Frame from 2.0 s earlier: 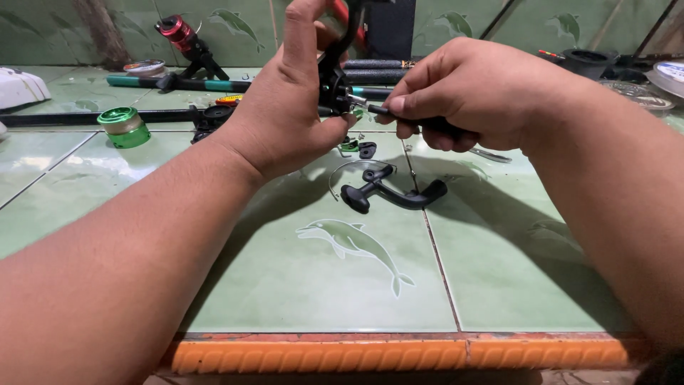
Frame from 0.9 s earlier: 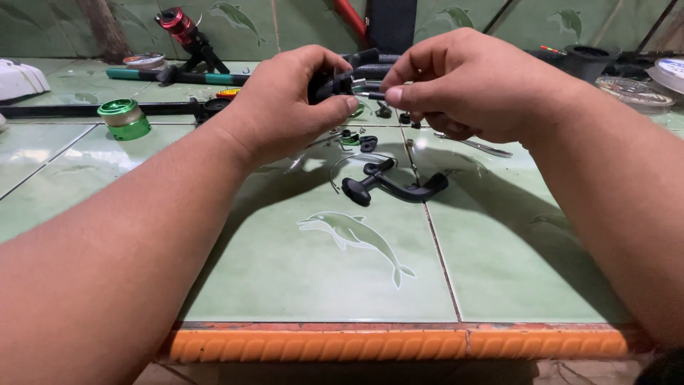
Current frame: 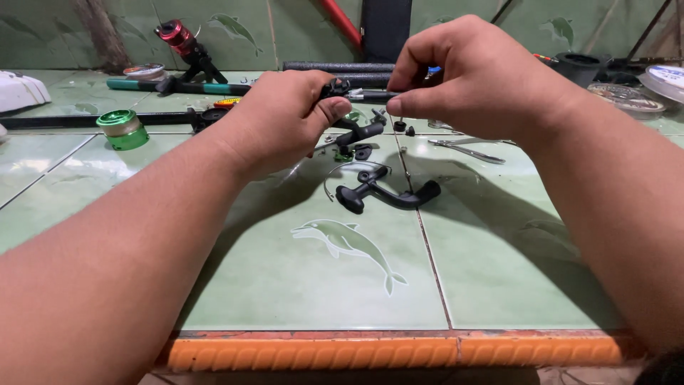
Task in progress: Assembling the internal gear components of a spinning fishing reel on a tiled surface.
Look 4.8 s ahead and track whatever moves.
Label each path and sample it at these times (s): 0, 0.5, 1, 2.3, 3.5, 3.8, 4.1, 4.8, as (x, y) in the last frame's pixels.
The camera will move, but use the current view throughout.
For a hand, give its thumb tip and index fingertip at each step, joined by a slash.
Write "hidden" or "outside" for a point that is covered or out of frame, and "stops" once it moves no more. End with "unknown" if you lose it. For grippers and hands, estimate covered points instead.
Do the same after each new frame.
black spinning reel body: (336, 94) (337, 99) (339, 101) (342, 101) (345, 96) (347, 95) (347, 94) (310, 67)
black screwdriver: (378, 96) (380, 101) (380, 104) (381, 103) (376, 101) (377, 102) (377, 101) (437, 154)
left hand: (340, 104)/(324, 122) (342, 109)/(325, 126) (344, 110)/(329, 127) (345, 113)/(334, 117) (345, 107)/(338, 102) (347, 108)/(343, 99) (349, 106)/(343, 94) (320, 82)/(309, 49)
right hand: (398, 111)/(401, 103) (397, 118)/(400, 106) (396, 117)/(401, 107) (395, 122)/(401, 109) (390, 106)/(402, 113) (391, 102)/(408, 109) (391, 101)/(410, 109) (435, 161)/(432, 162)

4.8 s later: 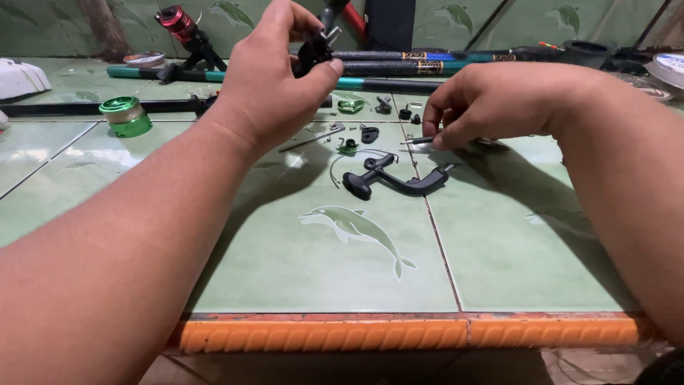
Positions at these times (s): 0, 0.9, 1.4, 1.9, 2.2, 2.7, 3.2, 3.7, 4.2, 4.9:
black spinning reel body: (315, 51) (338, 44) (334, 51) (334, 49) (335, 51) (335, 58) (336, 63) (336, 62) (342, 65) (349, 84)
left hand: (325, 67)/(314, 32) (358, 67)/(354, 37) (338, 60)/(342, 23) (311, 47)/(305, 49) (311, 47)/(310, 48) (310, 56)/(313, 59) (316, 66)/(313, 72) (297, 54)/(310, 73) (313, 69)/(322, 45) (318, 83)/(333, 66)
right hand: (441, 149)/(437, 149) (392, 65)/(410, 19) (395, 59)/(405, 45) (391, 58)/(405, 50) (393, 57)/(404, 48) (392, 62)/(402, 49) (391, 69)/(400, 55) (382, 74)/(395, 61) (399, 73)/(403, 63) (406, 67)/(412, 60)

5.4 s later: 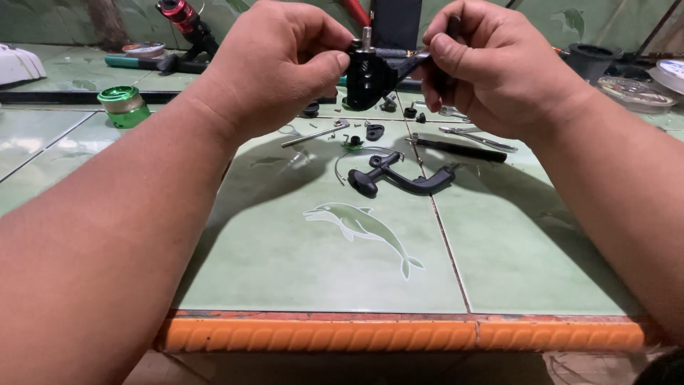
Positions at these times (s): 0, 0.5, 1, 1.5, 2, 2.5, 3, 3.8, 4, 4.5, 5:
black spinning reel body: (368, 78) (370, 66) (365, 66) (323, 43) (301, 47) (303, 53) (300, 52) (285, 42) (295, 45) (345, 64) (354, 73)
silver drive gear: (388, 104) (388, 104) (388, 104) (388, 104) (388, 104) (388, 104) (388, 104) (391, 108) (401, 95) (368, 54) (360, 62)
left hand: (334, 64)/(350, 60) (339, 44)/(352, 44) (339, 38)/(349, 43) outside/(328, 21) (272, 7)/(312, 25) (273, 17)/(321, 33) (275, 21)/(310, 27) (255, 10)/(287, 15) (262, 14)/(312, 33) (318, 33)/(351, 44) (330, 36)/(363, 54)
right hand: (435, 44)/(435, 42) (437, 32)/(422, 34) (434, 25)/(417, 20) (453, 33)/(447, 31) (420, 105)/(421, 92) (408, 108)/(411, 88) (407, 81)/(396, 75) (402, 100)/(397, 104) (412, 84)/(405, 96) (385, 52)/(374, 51) (382, 62)/(369, 52)

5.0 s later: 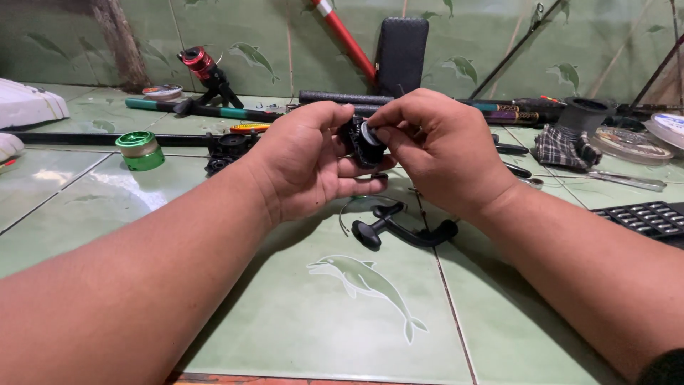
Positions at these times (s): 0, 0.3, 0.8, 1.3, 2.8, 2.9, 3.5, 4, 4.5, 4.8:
black spinning reel body: (363, 143) (363, 141) (363, 142) (361, 139) (375, 133) (375, 131) (371, 132) (365, 130) (368, 135) (369, 137)
silver drive gear: (370, 134) (367, 134) (364, 136) (362, 132) (379, 119) (380, 118) (373, 124) (365, 124) (370, 127) (371, 128)
left hand: (343, 114)/(372, 126) (344, 110)/(371, 122) (354, 137)/(376, 133) (342, 128)/(364, 128) (361, 127)/(383, 122) (361, 125)/(379, 120) (362, 131)/(384, 113) (339, 123)/(364, 123) (350, 128)/(376, 124) (353, 129)/(377, 123)
right hand: (390, 137)/(378, 129) (392, 140)/(375, 129) (384, 139)/(373, 117) (410, 122)/(411, 85) (392, 113)/(402, 123) (393, 111)/(402, 128) (383, 117)/(394, 128) (419, 103)/(427, 84) (388, 130)/(383, 122) (389, 131)/(380, 124)

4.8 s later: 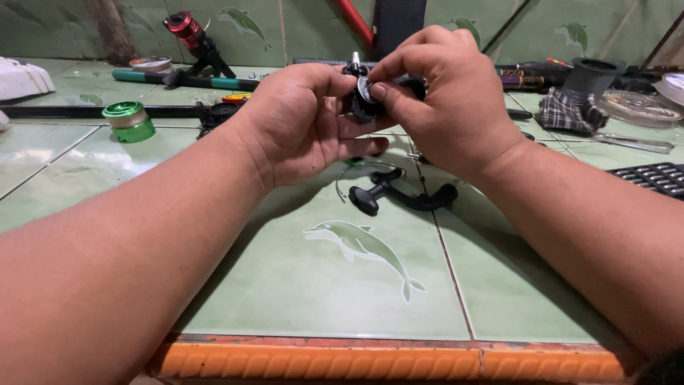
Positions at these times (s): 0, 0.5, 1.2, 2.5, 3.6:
black spinning reel body: (363, 98) (359, 96) (328, 89) (248, 52) (338, 98)
silver drive gear: (366, 89) (361, 91) (329, 84) (252, 45) (340, 94)
thin metal main shaft: hidden hidden (327, 151) (290, 165) (393, 86)
left hand: (346, 90)/(372, 83) (344, 93)/(367, 86) (319, 73)/(335, 80) (235, 35)/(254, 28) (332, 89)/(339, 91)
right hand: (385, 92)/(376, 83) (392, 76)/(384, 51) (439, 66)/(434, 60) (313, 158)/(313, 159) (423, 89)/(416, 91)

